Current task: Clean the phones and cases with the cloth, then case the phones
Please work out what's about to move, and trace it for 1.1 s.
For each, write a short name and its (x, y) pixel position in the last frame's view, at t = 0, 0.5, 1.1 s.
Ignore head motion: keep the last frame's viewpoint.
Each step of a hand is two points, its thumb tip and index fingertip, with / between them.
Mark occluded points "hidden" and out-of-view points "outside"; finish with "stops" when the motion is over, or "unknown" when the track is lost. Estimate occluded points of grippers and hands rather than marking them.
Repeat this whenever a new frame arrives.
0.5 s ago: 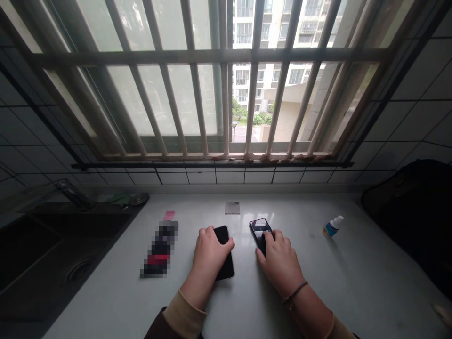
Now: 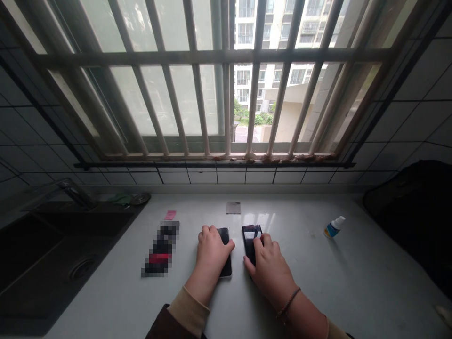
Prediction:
right hand: (249, 257)/(253, 247) (292, 228)/(295, 220) (306, 222)/(309, 221)

